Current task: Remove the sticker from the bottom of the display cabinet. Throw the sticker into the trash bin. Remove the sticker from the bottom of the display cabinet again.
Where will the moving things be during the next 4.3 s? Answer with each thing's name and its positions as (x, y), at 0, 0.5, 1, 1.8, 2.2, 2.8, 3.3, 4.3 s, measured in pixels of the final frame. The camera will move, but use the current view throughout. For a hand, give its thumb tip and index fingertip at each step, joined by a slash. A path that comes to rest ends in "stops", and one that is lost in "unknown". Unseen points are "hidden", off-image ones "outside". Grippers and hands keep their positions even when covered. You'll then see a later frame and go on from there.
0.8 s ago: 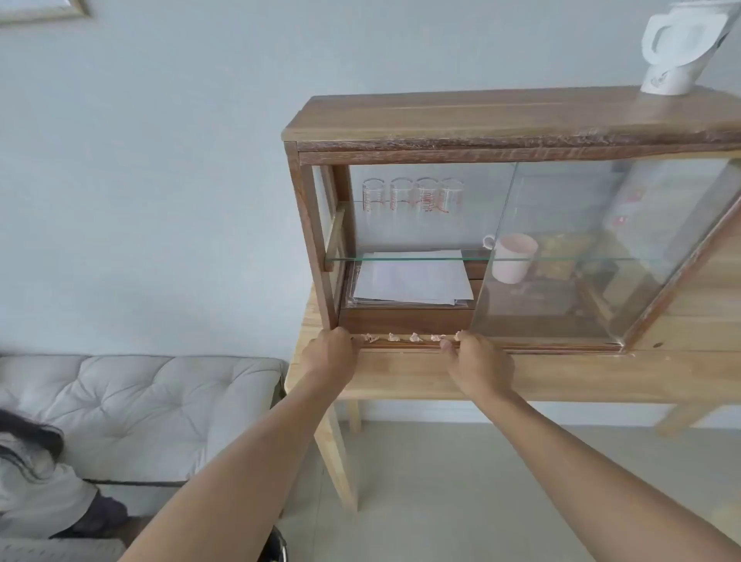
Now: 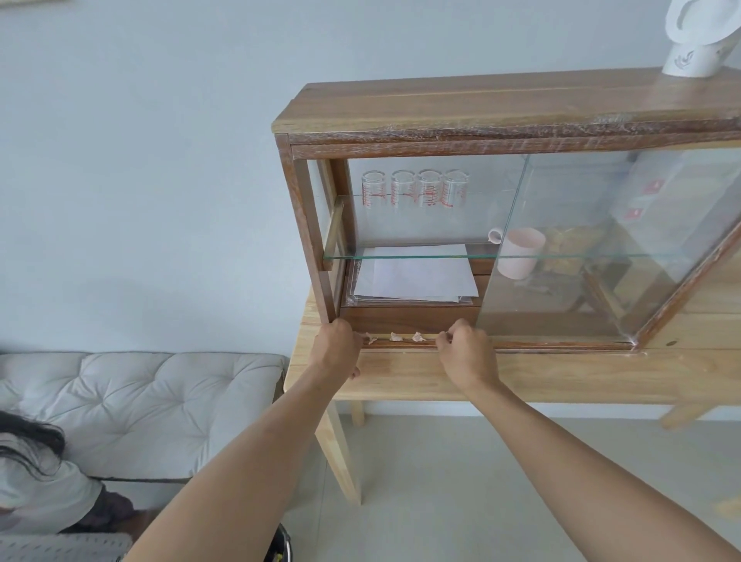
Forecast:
small crumpled sticker scrap: (364, 337) hidden hidden outside outside outside stops
small crumpled sticker scrap: (447, 336) (448, 336) (370, 357) (261, 532) outside stops
left hand: (347, 335)/(346, 353) (344, 350)/(347, 350) (302, 372)/(302, 382) outside outside (175, 561)/(163, 556) (237, 442)/(224, 419) (394, 332)/(369, 352)
right hand: (448, 332)/(455, 343) (448, 337)/(450, 349) (352, 368)/(355, 374) (233, 540)/(235, 541) outside/(248, 559) (221, 515)/(224, 501) (301, 426)/(302, 412) (418, 334)/(432, 345)

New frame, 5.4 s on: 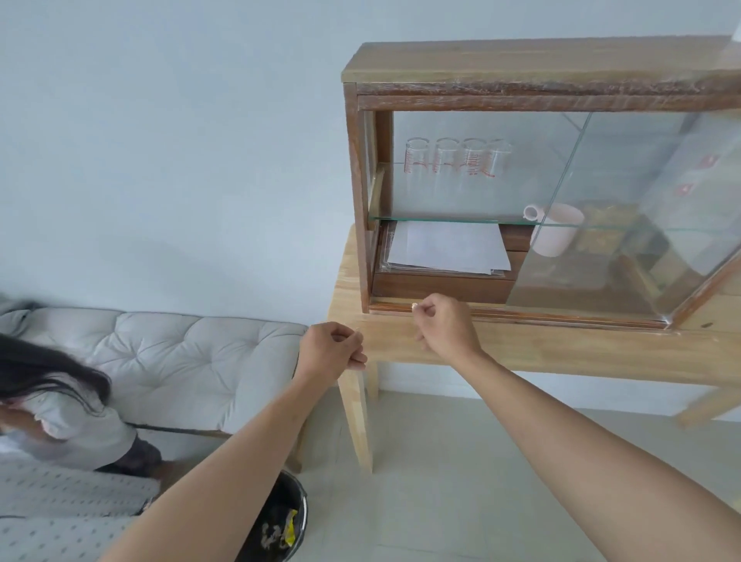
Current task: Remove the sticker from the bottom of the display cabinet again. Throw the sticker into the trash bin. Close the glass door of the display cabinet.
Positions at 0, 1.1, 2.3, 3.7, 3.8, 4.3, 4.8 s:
pale crumpled sticker bits: (357, 334) (212, 533) (201, 556) hidden hidden hidden hidden
small white sticker scrap: (415, 306) (253, 485) outside hidden hidden hidden hidden
sliding glass cabinet door: (639, 222) hidden hidden (672, 223) (673, 223) (568, 220) (557, 219)
left hand: (357, 337)/(355, 346) (213, 545)/(216, 547) (175, 454)/(162, 447) (405, 272)/(367, 223) (405, 276)/(366, 226) stops
right hand: (418, 309)/(416, 320) (259, 484)/(256, 485) (246, 418)/(250, 408) (534, 301)/(597, 235) (523, 301)/(598, 234) (459, 319)/(472, 250) (541, 306)/(559, 244)

